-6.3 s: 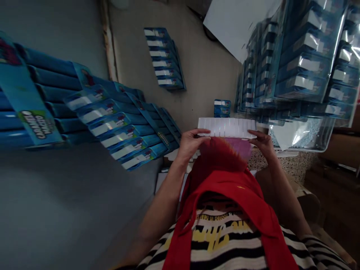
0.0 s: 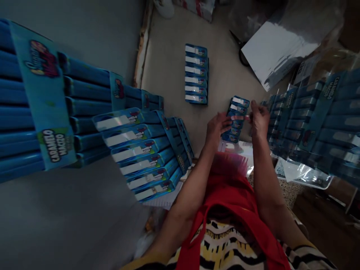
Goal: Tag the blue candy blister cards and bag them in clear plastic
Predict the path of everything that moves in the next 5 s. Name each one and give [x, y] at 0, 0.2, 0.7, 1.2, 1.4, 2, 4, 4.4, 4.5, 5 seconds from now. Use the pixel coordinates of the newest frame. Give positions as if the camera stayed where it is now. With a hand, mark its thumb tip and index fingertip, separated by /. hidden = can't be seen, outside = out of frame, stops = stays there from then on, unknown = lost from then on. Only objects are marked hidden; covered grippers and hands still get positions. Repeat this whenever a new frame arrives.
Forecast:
clear sheet of white labels: [233, 159] [233, 159] [233, 159] [233, 159] [233, 159] [222, 171] [221, 161] [223, 162] [225, 163] [228, 162]
small white label: [237, 118] [238, 119] [231, 115] stops
left hand: [223, 112]/[227, 114] [231, 118]/[228, 119] [226, 112]/[224, 112] unknown
right hand: [254, 97]/[254, 109] [243, 107]/[250, 113] [237, 114]/[244, 114] [243, 116]/[249, 115] [248, 132]/[247, 127] [226, 151]/[225, 144] [221, 146]/[222, 150] [231, 148]/[231, 147] [234, 149]/[235, 146] [236, 145]/[241, 139]

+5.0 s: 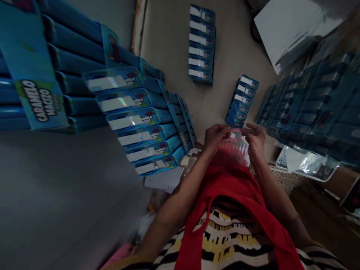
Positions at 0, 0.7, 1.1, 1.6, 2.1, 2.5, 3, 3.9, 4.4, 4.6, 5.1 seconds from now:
clear sheet of white labels: [233, 149] [233, 149] [233, 149] [233, 149] [231, 150] [226, 148] [230, 147] stops
small white label: [236, 130] [235, 106] stops
small white label: hidden hidden hidden hidden hidden hidden [231, 150] [233, 114] stops
left hand: [231, 126]/[229, 129] [229, 102]/[229, 104] [230, 102]/[229, 104] [221, 118]/[221, 116] [225, 137]/[224, 135] [224, 135]/[223, 134] [223, 131]/[223, 130] [227, 110]/[225, 112] [228, 110]/[225, 112] [227, 110]/[221, 110] [232, 129]/[229, 129]
right hand: [242, 129]/[247, 124] [242, 105]/[247, 105] [241, 105]/[248, 106] [249, 126]/[248, 123] [238, 138]/[237, 133] [232, 142]/[230, 133] [233, 150]/[233, 151] [239, 112]/[239, 117] [238, 112]/[239, 116] [240, 115]/[249, 116] [239, 115]/[244, 120]

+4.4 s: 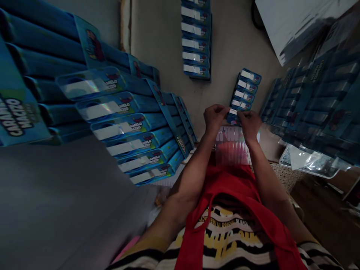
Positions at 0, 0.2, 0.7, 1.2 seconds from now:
small white label: hidden hidden [237, 130] [231, 120]
left hand: [228, 107]/[225, 110] [228, 107]/[221, 108] [233, 129]/[230, 129] [225, 117]/[223, 120]
right hand: [239, 110]/[240, 114] [241, 112]/[251, 113] [240, 114]/[245, 119] [239, 120]/[248, 119]

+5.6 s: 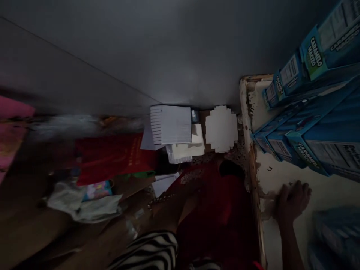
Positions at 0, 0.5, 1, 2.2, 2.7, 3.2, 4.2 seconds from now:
blue candy display box: hidden outside outside outside [263, 227] [244, 221] [246, 218]
clear plastic bag: hidden hidden hidden outside outside [303, 211] [294, 194]
right hand: [286, 186]/[298, 179] [280, 185]/[292, 180] outside outside unknown

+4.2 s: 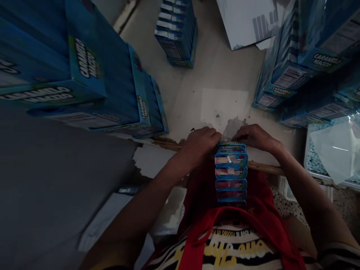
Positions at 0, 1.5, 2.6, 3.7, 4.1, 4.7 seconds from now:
blue candy display box: [231, 173] [233, 170] [231, 170] [231, 175] [232, 174] [239, 176]
clear plastic bag: [226, 114] [233, 97] [230, 111] [228, 128] [232, 138] [244, 167]
left hand: [214, 141]/[215, 142] [214, 155]/[217, 154] [219, 163]/[216, 160] [217, 169]/[215, 165] [220, 176]/[219, 173] unknown
right hand: [238, 141]/[233, 142] [252, 164]/[251, 164] [251, 177]/[247, 175] [252, 165]/[253, 168] [254, 178]/[254, 183] [258, 212]/[256, 202]

